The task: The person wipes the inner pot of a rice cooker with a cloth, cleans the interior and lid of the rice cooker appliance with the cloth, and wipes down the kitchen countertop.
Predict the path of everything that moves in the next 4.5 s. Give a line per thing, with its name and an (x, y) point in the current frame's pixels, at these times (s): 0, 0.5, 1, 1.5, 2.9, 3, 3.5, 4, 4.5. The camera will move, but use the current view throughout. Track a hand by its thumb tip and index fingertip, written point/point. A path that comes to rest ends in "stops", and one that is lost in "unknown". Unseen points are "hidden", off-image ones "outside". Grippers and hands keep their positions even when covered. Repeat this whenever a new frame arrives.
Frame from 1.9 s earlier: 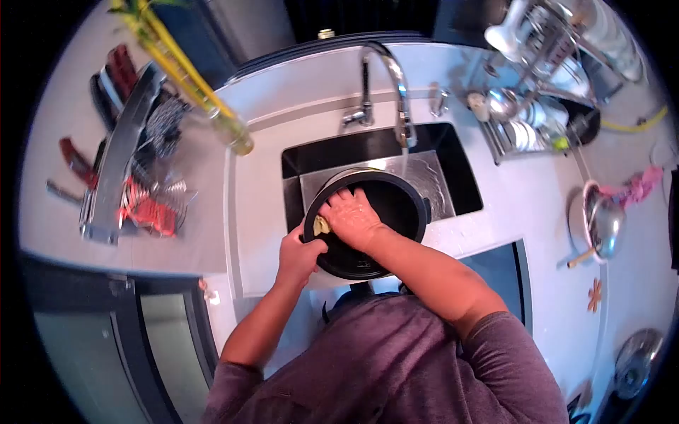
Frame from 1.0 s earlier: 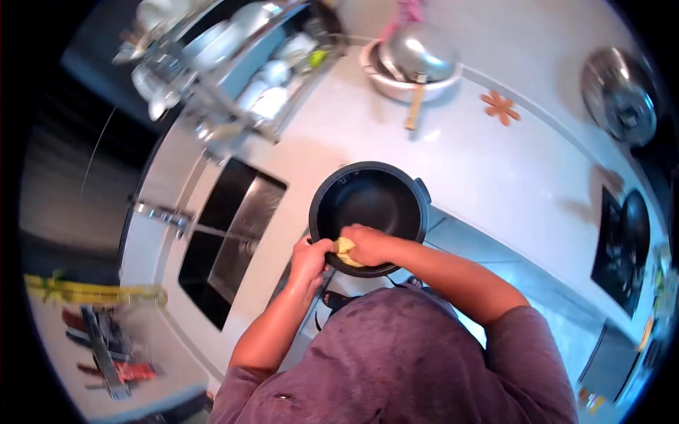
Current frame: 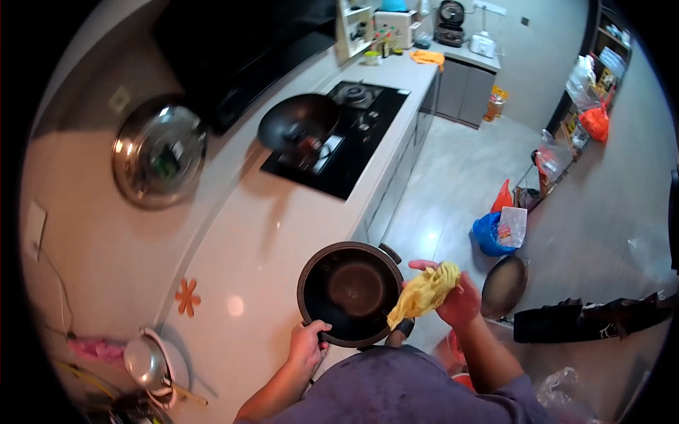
black rice cooker inner pot: (351, 294) (414, 172) (440, 98) (469, 67) (454, 15) (453, 16) (455, 17) (449, 27) (453, 39)
small pale yellow cloth: (423, 293) (461, 208) (469, 127) (493, 78) (472, 21) (470, 21) (472, 23) (465, 23) (450, 19)
left hand: (327, 324)/(320, 320) (390, 198)/(384, 195) (423, 100)/(421, 101) (455, 69)/(453, 70) (442, 11)/(436, 12) (441, 12)/(436, 13) (447, 16)/(442, 19) (441, 29)/(437, 29) (444, 42)/(443, 42)
right hand: (461, 270)/(423, 265) (453, 183)/(449, 195) (457, 115)/(458, 122) (485, 70)/(486, 74) (464, 17)/(465, 19) (463, 17)/(465, 19) (466, 21)/(466, 22) (461, 22)/(460, 23) (448, 16)/(446, 15)

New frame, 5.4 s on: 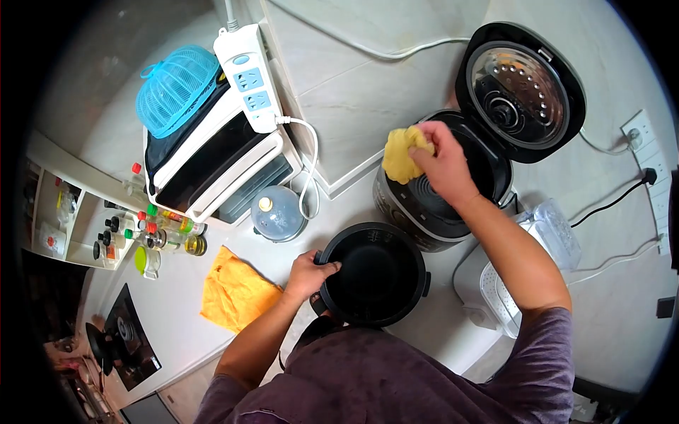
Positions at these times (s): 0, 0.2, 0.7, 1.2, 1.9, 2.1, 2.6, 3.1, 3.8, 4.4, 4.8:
small pale yellow cloth: (405, 154) (395, 167) (401, 152) (387, 148) (379, 166) (378, 168) (373, 163) (378, 150) (378, 152) (377, 160) (375, 169)
left hand: (335, 267)/(329, 264) (339, 250)/(316, 224) (403, 198)/(376, 164) (404, 200)/(376, 160) (404, 202)/(377, 163) (404, 200)/(376, 163) (404, 202)/(378, 166) stops
right hand: (412, 151)/(413, 133) (400, 177)/(401, 162) (410, 161)/(404, 135) (396, 153)/(391, 147) (389, 164)/(383, 158) (388, 172)/(385, 169) (385, 169)/(378, 161) (389, 161)/(383, 153) (391, 167)/(385, 159) (389, 169)/(384, 165) (388, 180)/(380, 173)

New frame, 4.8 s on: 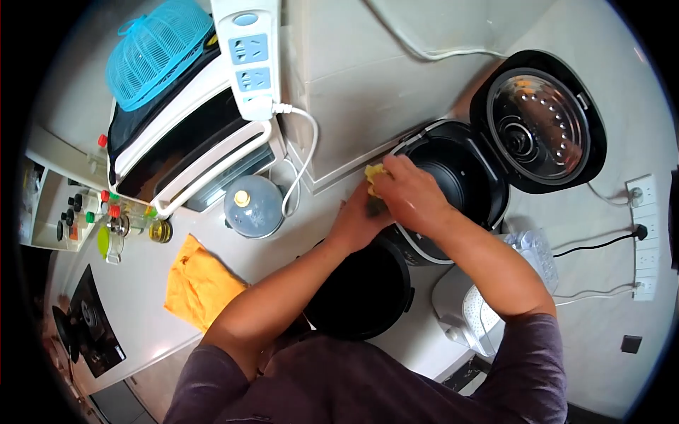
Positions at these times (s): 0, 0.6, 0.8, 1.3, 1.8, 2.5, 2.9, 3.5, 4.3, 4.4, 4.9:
small pale yellow cloth: (375, 177) (408, 143) (397, 153) (407, 150) (396, 195) (428, 217) (408, 230) (437, 233) (429, 247) (433, 249) (498, 186)
left hand: (398, 213)/(374, 172) (399, 214)/(374, 165) (397, 215)/(375, 164) (385, 219)/(376, 161) (384, 165)/(376, 168) (393, 177)/(384, 154) (391, 178)/(383, 155) (402, 181)/(386, 144) (403, 189)/(393, 147) stops
right hand: (388, 191)/(380, 182) (409, 144)/(415, 140) (403, 157)/(405, 153) (412, 150)/(412, 143) (413, 202)/(398, 200) (439, 227)/(434, 218) (418, 243)/(415, 235) (441, 249)/(441, 233) (430, 262)/(433, 245) (436, 267)/(439, 249) (501, 192)/(504, 181)

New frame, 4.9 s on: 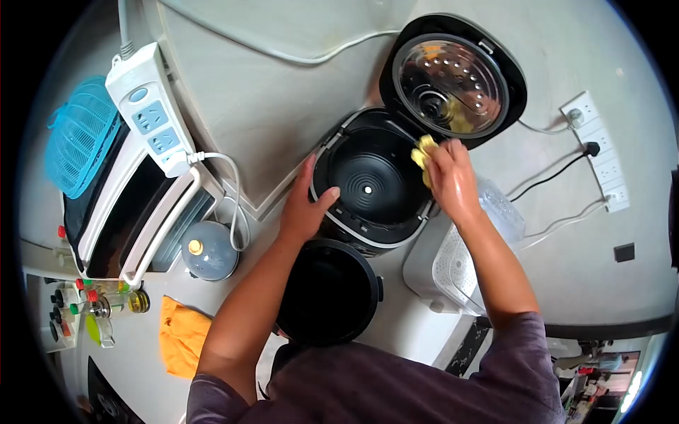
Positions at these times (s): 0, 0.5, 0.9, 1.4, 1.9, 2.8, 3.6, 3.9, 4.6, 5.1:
small pale yellow cloth: (424, 156) (354, 121) (359, 117) (400, 141) (383, 119) (366, 124) (416, 170) (372, 116) (369, 118) (408, 161)
right hand: (429, 161)/(429, 149) (361, 134)/(354, 125) (360, 134)/(361, 125) (407, 145)/(409, 141) (391, 133)/(391, 126) (374, 135)/(371, 126) (425, 158)/(426, 155) (382, 127)/(379, 112) (378, 128)/(376, 115) (411, 154)/(414, 150)

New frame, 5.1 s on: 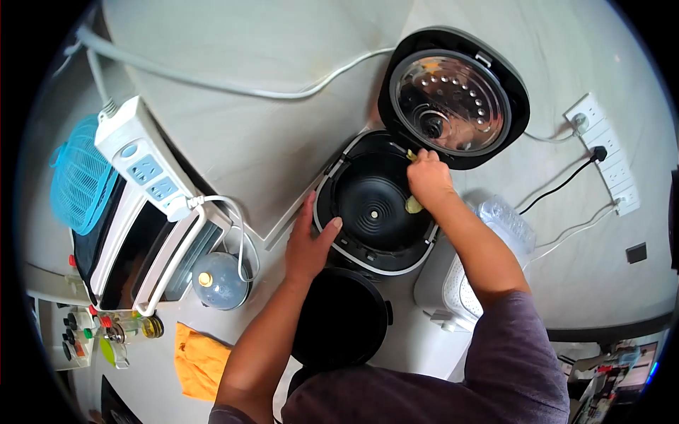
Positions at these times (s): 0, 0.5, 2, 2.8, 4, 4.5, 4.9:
small pale yellow cloth: (413, 182) (352, 144) (429, 203) (410, 211) hidden (353, 228) (359, 193)
right hand: (415, 175)/(419, 170) (366, 161)/(360, 151) (436, 181)/(439, 178) (419, 214)/(415, 211) (404, 216)/(400, 211) (351, 228)/(343, 213) (364, 188)/(355, 179)

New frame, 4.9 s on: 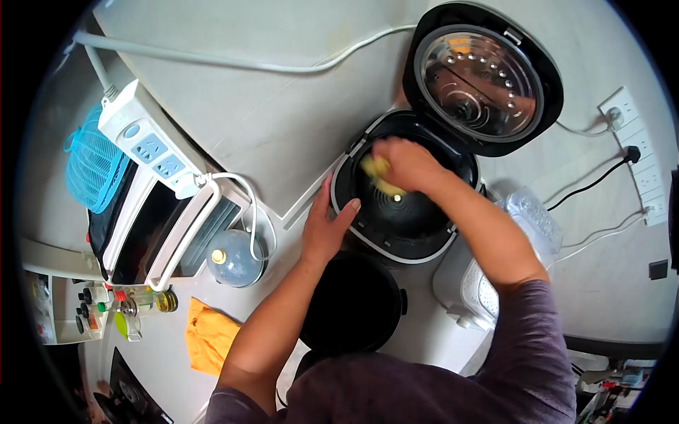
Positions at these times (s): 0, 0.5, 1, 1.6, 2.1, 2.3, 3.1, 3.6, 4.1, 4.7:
small pale yellow cloth: (380, 175) (443, 130) (499, 91) (404, 69) (406, 60) (470, 40) (526, 96) (493, 72) (414, 58) (492, 124)
right hand: (386, 170)/(376, 160) (453, 145)/(447, 125) (510, 111)/(507, 87) (416, 77)/(418, 70) (417, 68)/(419, 63) (479, 52)/(483, 47) (532, 112)/(531, 93) (492, 94)/(489, 73) (428, 68)/(427, 58) (500, 137)/(498, 120)

